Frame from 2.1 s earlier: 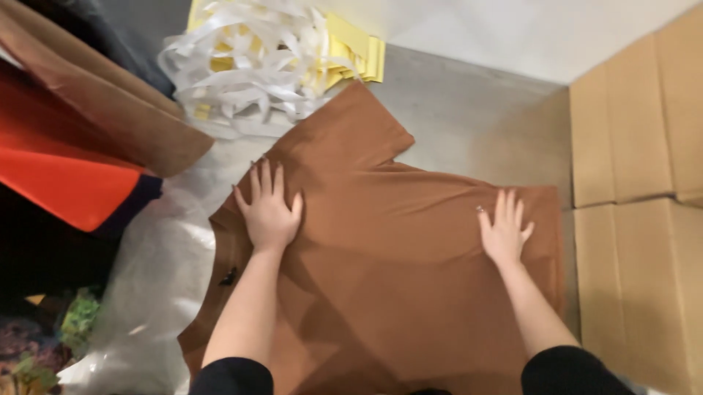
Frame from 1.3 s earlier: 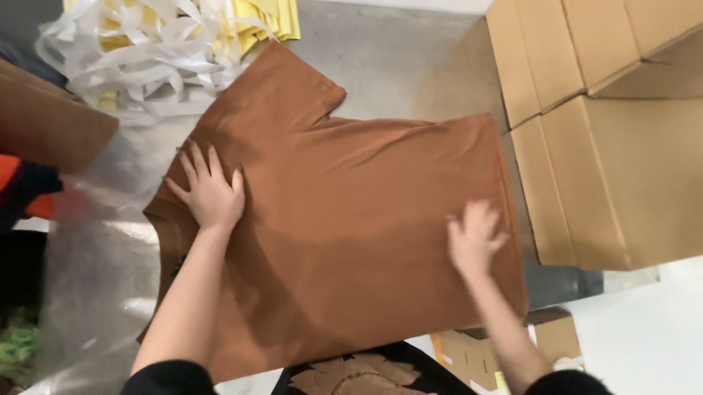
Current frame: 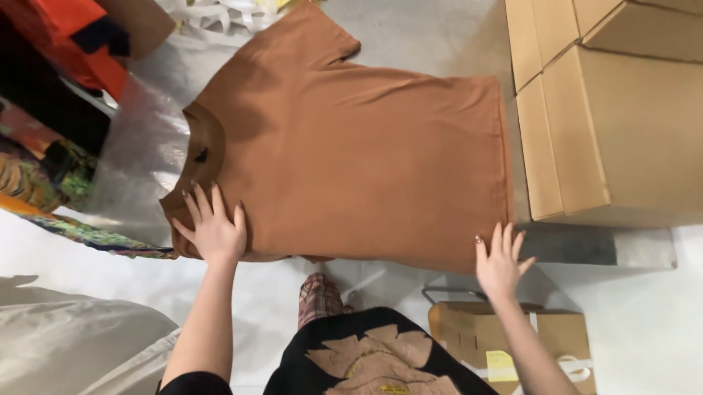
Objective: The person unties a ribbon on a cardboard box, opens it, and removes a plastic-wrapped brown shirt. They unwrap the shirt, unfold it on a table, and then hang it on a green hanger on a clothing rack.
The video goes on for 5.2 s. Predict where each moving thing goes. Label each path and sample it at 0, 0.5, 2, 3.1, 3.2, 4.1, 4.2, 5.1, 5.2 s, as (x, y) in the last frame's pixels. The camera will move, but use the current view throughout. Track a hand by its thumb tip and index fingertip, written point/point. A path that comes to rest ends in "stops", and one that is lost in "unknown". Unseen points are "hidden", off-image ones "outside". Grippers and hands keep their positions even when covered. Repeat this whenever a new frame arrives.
brown short-sleeved T-shirt: (351, 159) (353, 162) (295, 146) (321, 172) (331, 173) (423, 273) (427, 303) outside outside
left hand: (239, 206)/(214, 186) (237, 208)/(209, 188) (165, 200)/(161, 208) (181, 194)/(183, 197) (181, 200)/(188, 203) (268, 305)/(272, 305) (249, 344)/(263, 344) outside outside
right hand: (477, 241)/(497, 225) (412, 219)/(425, 193) (194, 116)/(189, 110) (238, 89)/(232, 80) (253, 89)/(248, 80) (460, 200)/(452, 202) (487, 240)/(473, 238) outside outside

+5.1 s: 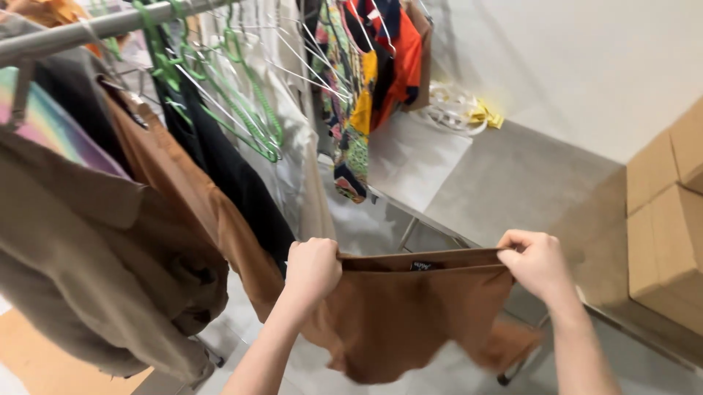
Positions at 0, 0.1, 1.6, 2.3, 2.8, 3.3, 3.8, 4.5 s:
brown short-sleeved T-shirt: (406, 313) (402, 311) (325, 279) (324, 262) (312, 260) (336, 254) (363, 263) (381, 260)
green plastic hanger: (225, 93) (225, 93) (213, 87) (212, 70) (380, 146) (483, 223) (445, 222) (416, 227)
left hand: (319, 267)/(325, 269) (321, 262)/(327, 269) (315, 244)/(318, 248) (307, 229)/(310, 234) (296, 210)/(297, 216) (316, 202)/(311, 211) (340, 203)/(336, 215) (395, 208)/(395, 210)
right hand: (507, 257)/(499, 260) (490, 255)/(481, 254) (230, 114)/(237, 103) (238, 96)/(243, 100) (441, 175)/(431, 163) (556, 264)/(535, 241) (510, 260)/(493, 243) (444, 272)/(437, 254)

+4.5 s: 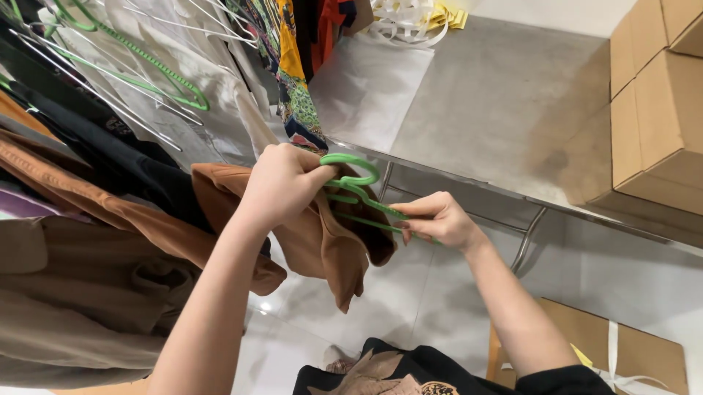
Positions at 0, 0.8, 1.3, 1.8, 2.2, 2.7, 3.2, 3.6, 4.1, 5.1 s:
brown short-sleeved T-shirt: (324, 236) (324, 250) (316, 245) (324, 245) (336, 249) (334, 257) (354, 251) (368, 244) (358, 230) (293, 241)
green plastic hanger: (351, 192) (320, 185) (305, 188) (277, 203) (324, 201) (326, 202) (367, 183) (383, 168) (383, 132) (264, 139)
black shirt on a hanger: (99, 148) (99, 148) (99, 148) (99, 148) (99, 148) (99, 148) (99, 148) (99, 148) (99, 148) (98, 232)
brown long-sleeved top on a hanger: (104, 197) (104, 197) (104, 197) (104, 197) (104, 197) (104, 197) (104, 197) (104, 197) (104, 197) (86, 322)
left hand: (326, 175)/(329, 175) (304, 179)/(289, 189) (287, 182)/(276, 193) (259, 207)/(248, 217) (310, 207)/(299, 221) (317, 202)/(308, 216) (279, 224)/(274, 214) (241, 232)/(245, 237) (162, 177)/(147, 192) outside/(16, 230)
right hand: (402, 227)/(390, 210) (428, 198)/(420, 201) (383, 209)/(384, 216) (412, 190)/(411, 199) (379, 200)/(380, 211) (395, 225)/(393, 201) (435, 200)/(430, 201) (455, 192)/(452, 195) (456, 177)/(445, 182) (350, 186)/(346, 195)

